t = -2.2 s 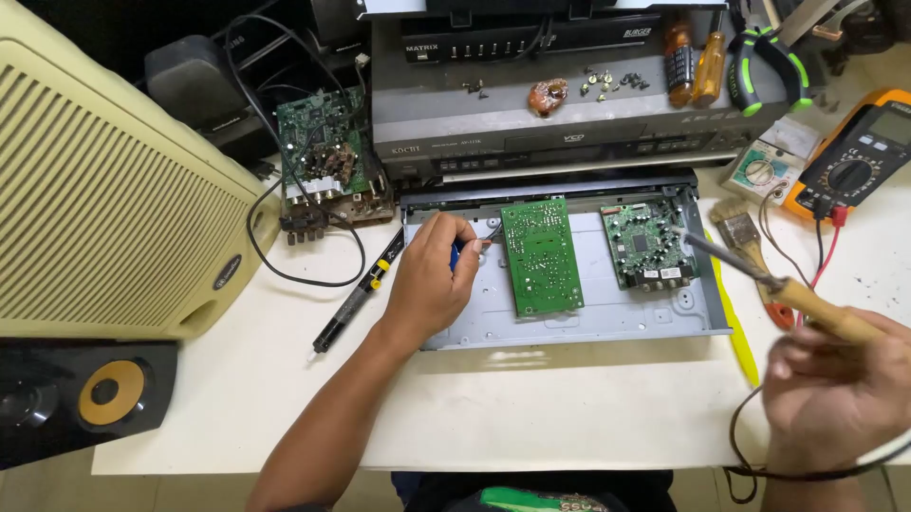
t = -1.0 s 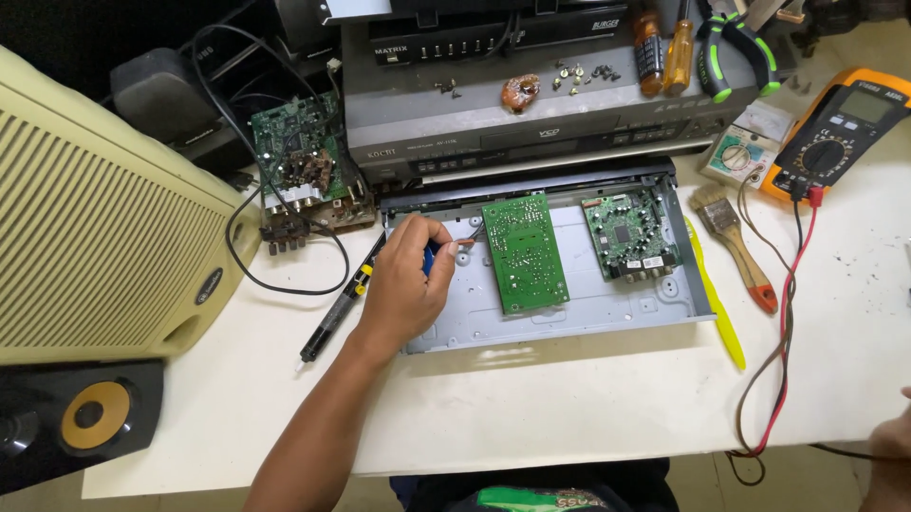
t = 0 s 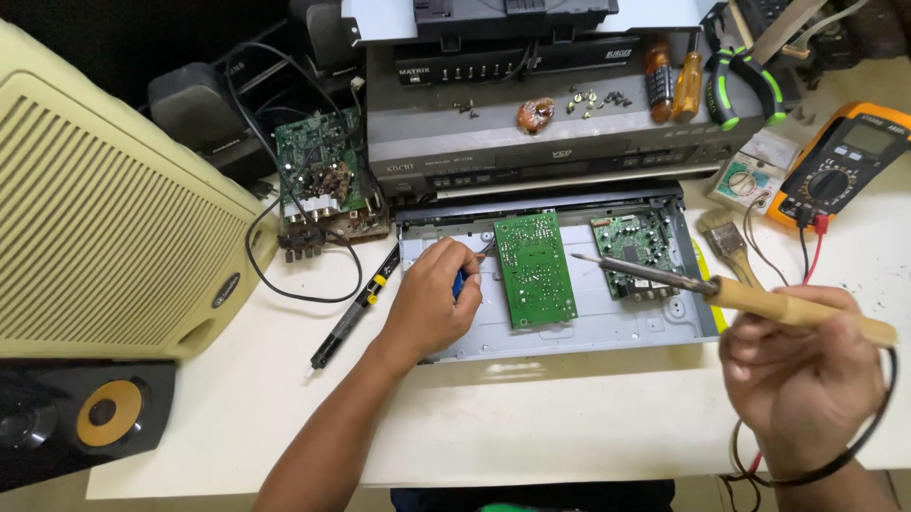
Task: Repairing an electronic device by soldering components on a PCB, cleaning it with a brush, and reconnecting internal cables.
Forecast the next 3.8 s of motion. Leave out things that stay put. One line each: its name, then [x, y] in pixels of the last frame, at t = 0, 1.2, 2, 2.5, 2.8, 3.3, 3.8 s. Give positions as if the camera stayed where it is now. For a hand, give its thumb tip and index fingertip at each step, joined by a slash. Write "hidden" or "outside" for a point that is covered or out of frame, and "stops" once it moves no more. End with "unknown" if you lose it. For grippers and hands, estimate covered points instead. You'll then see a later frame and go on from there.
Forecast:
wooden-handled soldering iron: [729, 293] [651, 263] [646, 251] [641, 257] [641, 258] [639, 260] [648, 256]
blue spool of solder wire: [458, 283] [466, 277] [472, 258] [480, 256] [470, 251] [452, 242] [457, 264]
left hand: [471, 278]/[469, 281] [482, 271]/[479, 272] [487, 254]/[484, 254] [489, 266]/[487, 243] [480, 246]/[481, 235] [462, 271]/[480, 249] [485, 263]/[481, 243]
right hand: [842, 318]/[789, 299] [718, 269]/[692, 257] [713, 248]/[684, 249] [704, 254]/[679, 251] [701, 252]/[679, 250] [700, 254]/[675, 254] [712, 255]/[688, 249]

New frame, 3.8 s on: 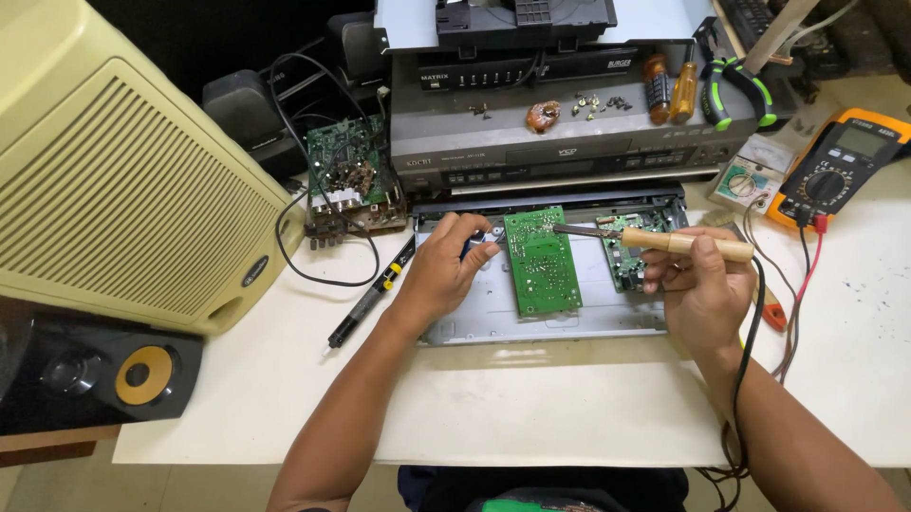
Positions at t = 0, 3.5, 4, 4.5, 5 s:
wooden-handled soldering iron: [643, 239] outside stops
blue spool of solder wire: [467, 247] [392, 329] stops
left hand: [492, 244]/[490, 231] [401, 331]/[392, 303] stops

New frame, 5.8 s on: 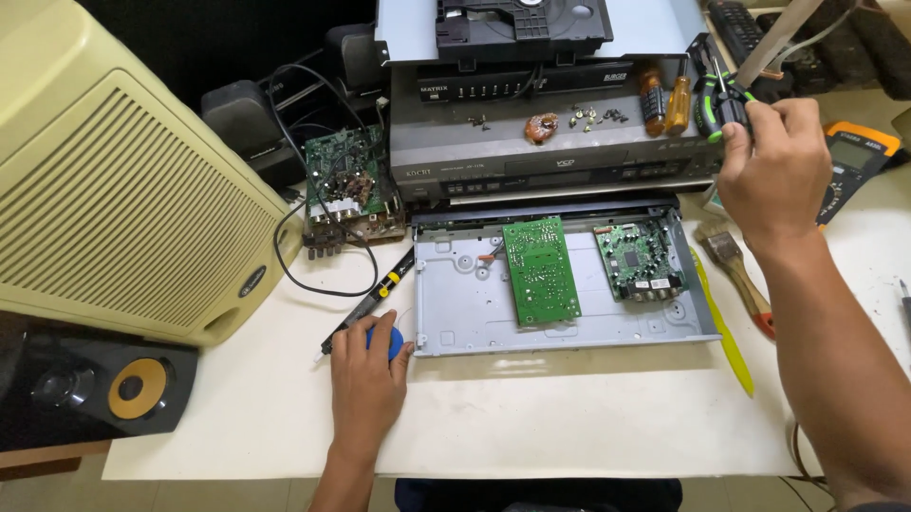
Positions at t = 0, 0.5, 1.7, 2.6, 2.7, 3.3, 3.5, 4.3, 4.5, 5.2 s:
blue spool of solder wire: [389, 341] [396, 333] [365, 372] [357, 373] stops
green rectangular circuit board: [541, 270] [541, 270] [541, 271] [535, 270] [537, 267] [546, 235] [529, 250] [509, 251] [510, 254] [512, 266]
yellow toothbrush: [722, 324] [722, 324] [722, 324] [722, 324] [722, 324] [722, 324] [722, 324] [759, 299] [728, 284] [580, 242]
left hand: [408, 343]/[392, 313] [428, 348]/[389, 305] [370, 367]/[366, 342] [520, 305]/[496, 238] [523, 293]/[494, 237] [510, 249]/[491, 209] [532, 267]/[533, 240] [467, 247]/[528, 235] [462, 248]/[525, 242] [466, 252]/[528, 246]
right hand: [735, 125]/[749, 107] [549, 305]/[553, 273] [565, 313]/[558, 314] [569, 288]/[566, 241] [572, 287]/[570, 236] [582, 266]/[610, 209] [579, 277]/[592, 232] [783, 349]/[788, 324] [738, 335]/[733, 310] [608, 254]/[608, 252]

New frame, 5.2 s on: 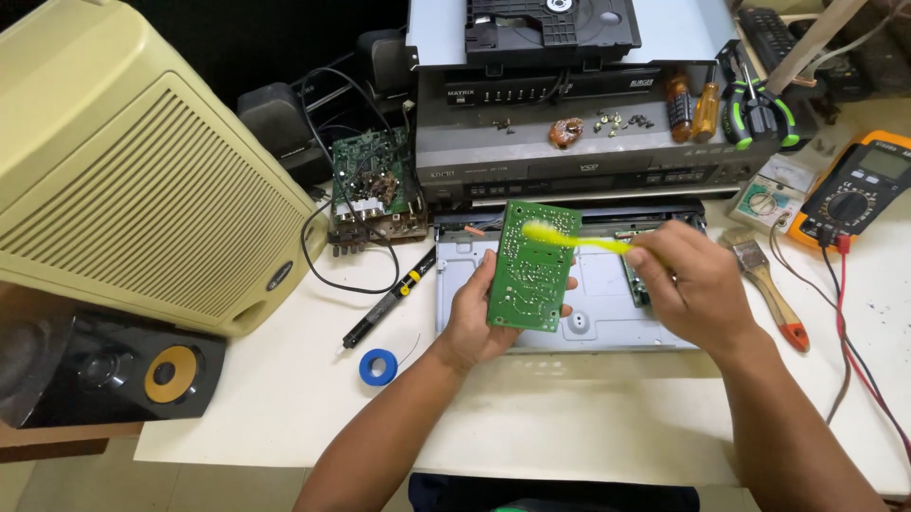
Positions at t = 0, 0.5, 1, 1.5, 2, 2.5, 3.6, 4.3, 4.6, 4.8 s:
green rectangular circuit board: [534, 266] [531, 260] [532, 264] [526, 263] [530, 263] [536, 270] [516, 258] [547, 274] [553, 281] [552, 280]
yellow toothbrush: [605, 243] [597, 295] [612, 277] [607, 290] [587, 280] [599, 238] [763, 290] [737, 335] stops
brown test leads with red and black probes: [840, 395] [840, 395] [840, 395] [840, 395] [840, 395] [840, 395] [840, 395] [840, 395] [833, 425] [813, 407]
left hand: [490, 249]/[552, 245] [492, 249]/[552, 245] [491, 247]/[550, 242] [488, 246]/[550, 241] [493, 249]/[548, 246] [495, 253]/[555, 250] [527, 275]/[527, 243] [539, 269]/[546, 257] [552, 297]/[547, 277] [547, 303]/[544, 275]
right hand: [633, 256]/[633, 254] [623, 292]/[622, 294] [642, 273]/[638, 271] [635, 286]/[635, 286] [613, 279]/[616, 274] [637, 237]/[637, 250] [800, 337]/[794, 311] [877, 490]/[902, 469] [793, 464]/[828, 491] [802, 447]/[813, 471]

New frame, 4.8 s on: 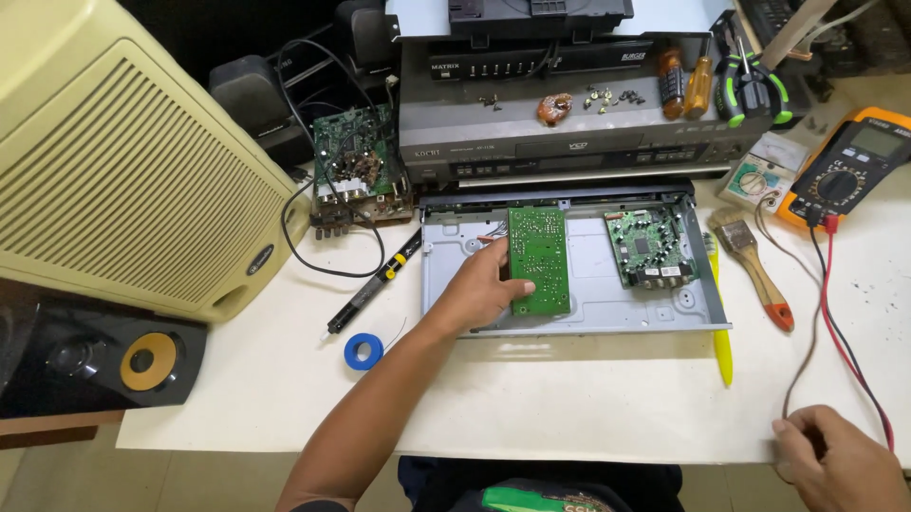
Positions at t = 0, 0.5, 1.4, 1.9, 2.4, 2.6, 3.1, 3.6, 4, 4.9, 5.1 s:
brown test leads with red and black probes: [794, 384] [695, 372] [795, 351] [734, 260] [629, 193] [610, 194] [568, 182] [554, 184] stops
left hand: [533, 284]/[530, 256] [526, 277]/[503, 245] [600, 319]/[614, 280] [592, 353]/[622, 333] [538, 240]/[552, 255] [527, 245]/[541, 244] [505, 269]/[504, 268] [506, 283]/[504, 277] [506, 283]/[504, 275] [506, 288]/[505, 282] [505, 289]/[506, 282]
right hand: [782, 421]/[792, 445] [714, 402]/[723, 387] [855, 310]/[848, 278] [799, 237]/[816, 223] [583, 336]/[576, 303] [603, 357]/[598, 333] [593, 276]/[586, 254] [528, 268]/[523, 264] [527, 271]/[524, 269] stops

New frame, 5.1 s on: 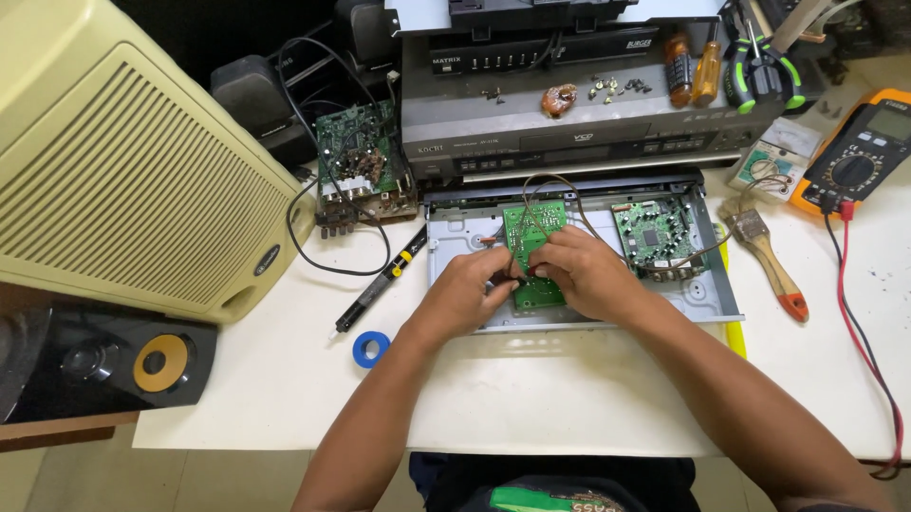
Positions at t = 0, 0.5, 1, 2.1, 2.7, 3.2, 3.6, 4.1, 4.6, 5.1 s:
right hand: [533, 267]/[535, 269] [538, 268]/[539, 270] [542, 271]/[541, 271] [543, 272]/[541, 270] [552, 273]/[548, 271] [552, 274]/[547, 275] [553, 276]/[548, 276] [556, 273]/[550, 274] [558, 275]/[552, 278] [557, 278]/[553, 283]

